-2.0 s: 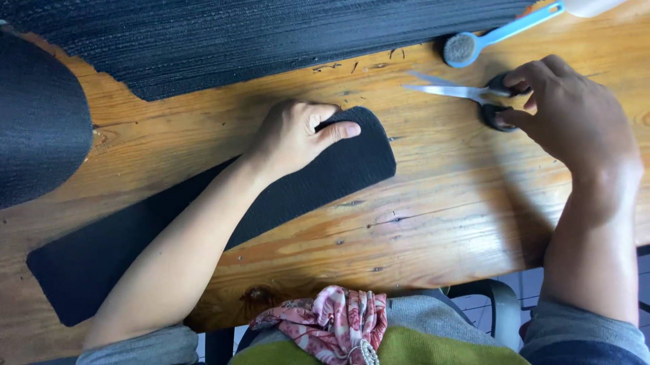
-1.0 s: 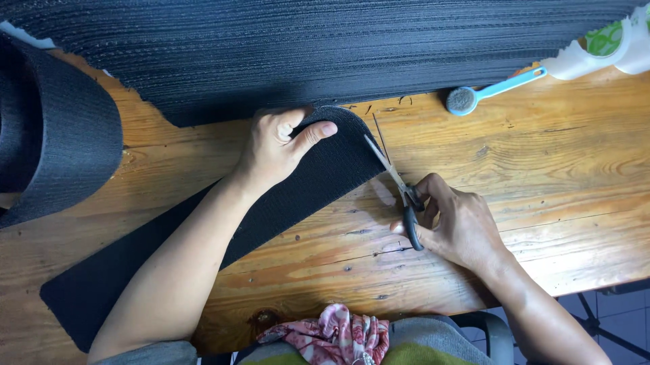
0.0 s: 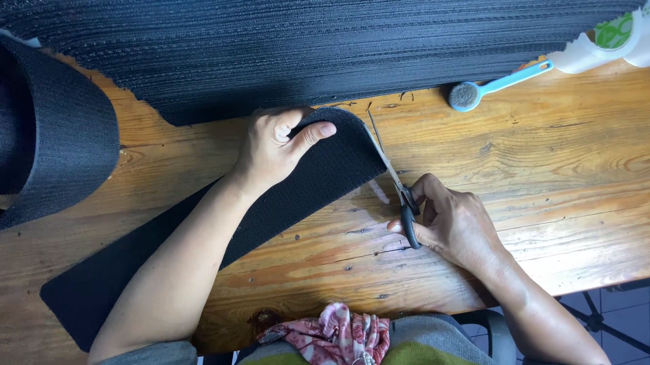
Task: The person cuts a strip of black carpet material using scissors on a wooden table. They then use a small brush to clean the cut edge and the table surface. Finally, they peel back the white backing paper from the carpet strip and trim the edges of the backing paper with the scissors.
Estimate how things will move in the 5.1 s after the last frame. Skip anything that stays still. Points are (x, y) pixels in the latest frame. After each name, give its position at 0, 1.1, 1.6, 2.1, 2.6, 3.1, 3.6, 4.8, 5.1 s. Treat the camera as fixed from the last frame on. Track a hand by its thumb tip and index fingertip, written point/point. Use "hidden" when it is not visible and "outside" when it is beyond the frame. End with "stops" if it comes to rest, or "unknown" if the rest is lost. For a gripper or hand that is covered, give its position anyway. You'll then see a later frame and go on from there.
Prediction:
black-handled scissors: (395, 178) (441, 148) (489, 143) (537, 244) stops
black carpet strip: (244, 221) (243, 225) (251, 236) (259, 248) (347, 203) (333, 211) (376, 250) (353, 263) (328, 244)
white printed backing paper: hidden hidden hidden hidden hidden hidden (342, 272) (374, 211) (439, 240)
left hand: (330, 127)/(314, 130) (332, 130)/(305, 143) (362, 150)/(327, 159) (375, 174)/(365, 148) (252, 240)/(249, 196) (233, 246)/(221, 218) (190, 274)/(199, 284) (330, 280)/(334, 230) (305, 273)/(307, 218)
right hand: (391, 225)/(414, 205) (455, 181)/(475, 155) (507, 167)/(518, 133) (403, 172)/(406, 181) (504, 152)/(506, 161) (487, 162)/(495, 161) (559, 241)/(541, 205) (526, 252)/(500, 259) (498, 167)/(544, 117)

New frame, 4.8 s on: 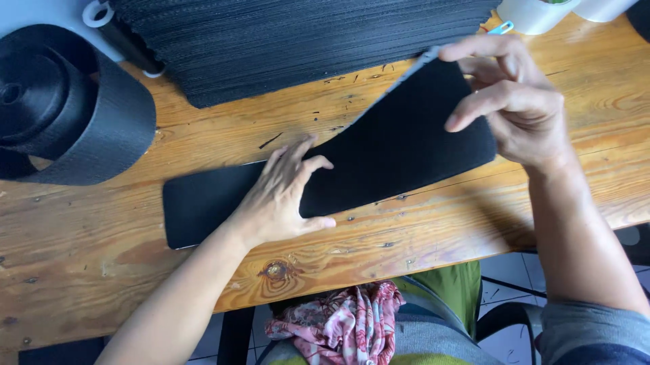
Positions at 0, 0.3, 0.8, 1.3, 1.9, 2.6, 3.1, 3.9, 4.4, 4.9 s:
light blue brush: (500, 29) (480, 40) (452, 54) (421, 61) (268, 122) (353, 169) (428, 261) (377, 112) (371, 92) (365, 98)
black carpet strip: (340, 177) (314, 154) (253, 117) (237, 115) (231, 118) (247, 123) (253, 128) (262, 123) stops
white printed backing paper: (350, 124) (409, 137) (281, 95) (265, 71) (263, 74) (278, 79) (300, 97) (307, 98) (305, 94) (311, 99)
left hand: (331, 225)/(327, 167) (303, 200)/(299, 147) (252, 168)/(238, 112) (239, 160)/(220, 103) (238, 157)/(208, 97) (244, 163)/(224, 104) (255, 166)/(236, 109) (266, 166)/(239, 105) (258, 162)/(238, 106) (262, 165)/(244, 108)
right hand: (467, 103)/(453, 123) (439, 56)/outside (454, 66)/(460, 46) (438, 66)/(436, 61) (266, 127)/(260, 118) (367, 168)/(343, 163) (433, 249)/(421, 258) (387, 102)/(383, 103) (381, 87)/(370, 85) (350, 94)/(350, 84)

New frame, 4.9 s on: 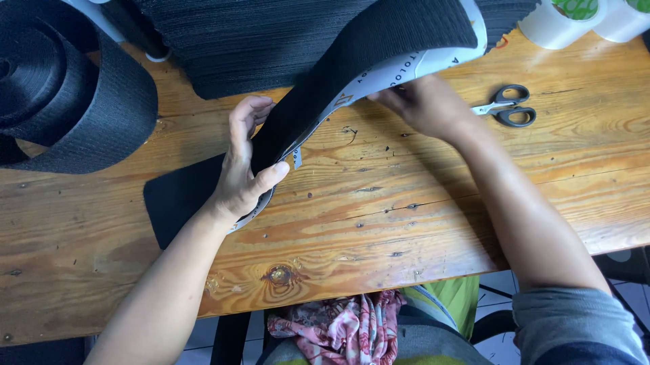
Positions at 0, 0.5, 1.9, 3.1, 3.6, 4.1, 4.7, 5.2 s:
light blue brush: (387, 100) (380, 106) (452, 80) (391, 101) (393, 142) (455, 108) (439, 89) (457, 175)
right hand: (374, 96)/(374, 85) (391, 107)/(380, 102) (470, 82)/(468, 83) (400, 107)/(394, 97) (400, 143)/(389, 135) (470, 108)/(460, 98) (455, 95)/(455, 96) (475, 168)/(459, 165)

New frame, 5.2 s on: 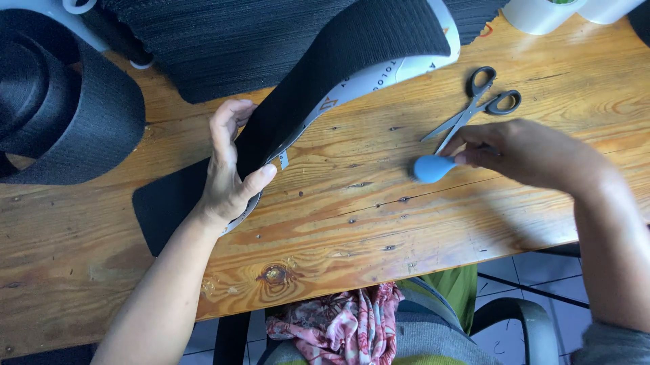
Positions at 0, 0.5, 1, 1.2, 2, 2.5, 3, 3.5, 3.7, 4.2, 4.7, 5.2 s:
light blue brush: (445, 164) (449, 70) (405, 94) (435, 87) (455, 272) (448, 157) (443, 72) (423, 61) (423, 61) (423, 61) (423, 61) (439, 71)
black carpet strip: (274, 122) (282, 117) (280, 120) (282, 125) (281, 118) (281, 125) (302, 150) (304, 171) (303, 171) (311, 152) stops
white printed backing paper: (326, 104) (331, 104) (331, 107) (335, 110) (331, 103) (340, 113) (396, 149) (329, 121) (332, 119) (346, 111) (424, 127) (424, 127)
left hand: (270, 169)/(246, 106) (273, 169)/(249, 106) (272, 170)/(249, 107) (275, 170)/(251, 107) (272, 170)/(246, 106) (279, 173)/(252, 109) (306, 187)/(295, 129) (309, 201)/(321, 155) (313, 206)/(313, 154) (343, 184)/(350, 136) (342, 187)/(335, 144) (340, 189)/(336, 139)
right hand: (461, 156)/(446, 155) (440, 79)/(443, 72) (420, 94)/(419, 87) (451, 86)/(458, 84) (463, 263)/(454, 272) (456, 81)/(456, 76) (455, 76)/(445, 65) (402, 138)/(385, 111) (389, 147)/(375, 116) (390, 147)/(376, 112) (440, 68)/(446, 32) (447, 82)/(450, 69)

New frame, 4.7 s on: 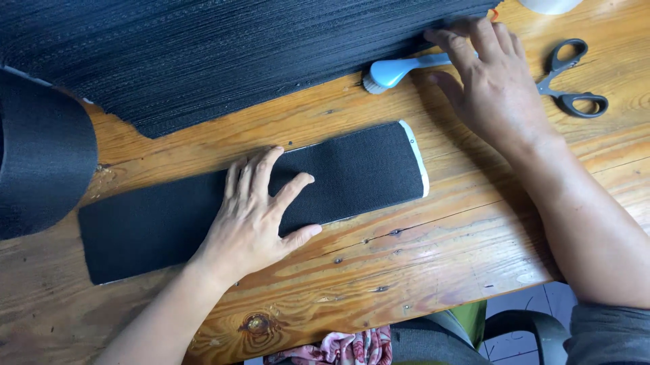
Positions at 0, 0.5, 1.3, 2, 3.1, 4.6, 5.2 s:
black-handled scissors: (543, 88) (543, 88) (543, 88) (543, 88) (543, 88) (439, 105) (459, 112)
light blue brush: (410, 65) (427, 79) (431, 76) (437, 55) stops
black carpet strip: (279, 191) (276, 188) (268, 194) (280, 190) (328, 243) (304, 246) (302, 251)
white printed backing paper: (416, 157) (416, 157) (416, 157) (364, 200) (233, 191) (222, 173) (222, 173)
left hand: (319, 227)/(308, 177) (317, 228)/(309, 170) (313, 215)/(307, 168) (322, 212)/(301, 148) (338, 184)/(317, 164) (289, 157)/(288, 164) (281, 150)/(286, 146)
right hand: (428, 74)/(431, 31) (436, 94)/(440, 75) (446, 79)/(447, 69) (379, 163)/(382, 105) (399, 110)/(382, 82) (474, 120)/(474, 83) (502, 125)/(493, 104)

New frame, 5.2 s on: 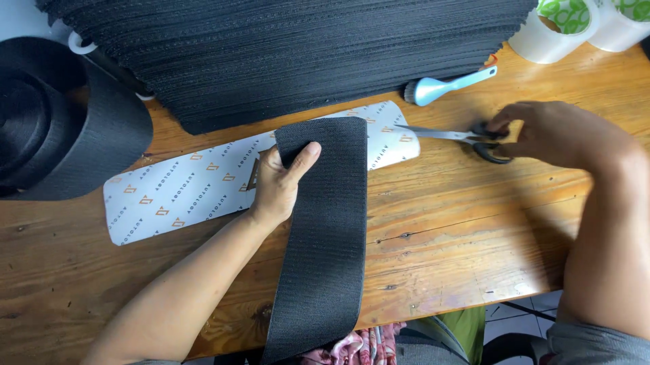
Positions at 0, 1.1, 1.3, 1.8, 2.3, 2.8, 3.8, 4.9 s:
black-handled scissors: (465, 136) (512, 124) (521, 107) (408, 141) (383, 168) (378, 159) (373, 162) (379, 156)
right hand: (503, 148)/(495, 131) (537, 136)/(537, 122) (544, 127)/(545, 106) (407, 182)/(401, 170) (381, 207)/(390, 185) (379, 203)/(397, 175) (382, 202)/(398, 173) (388, 197)/(408, 163)

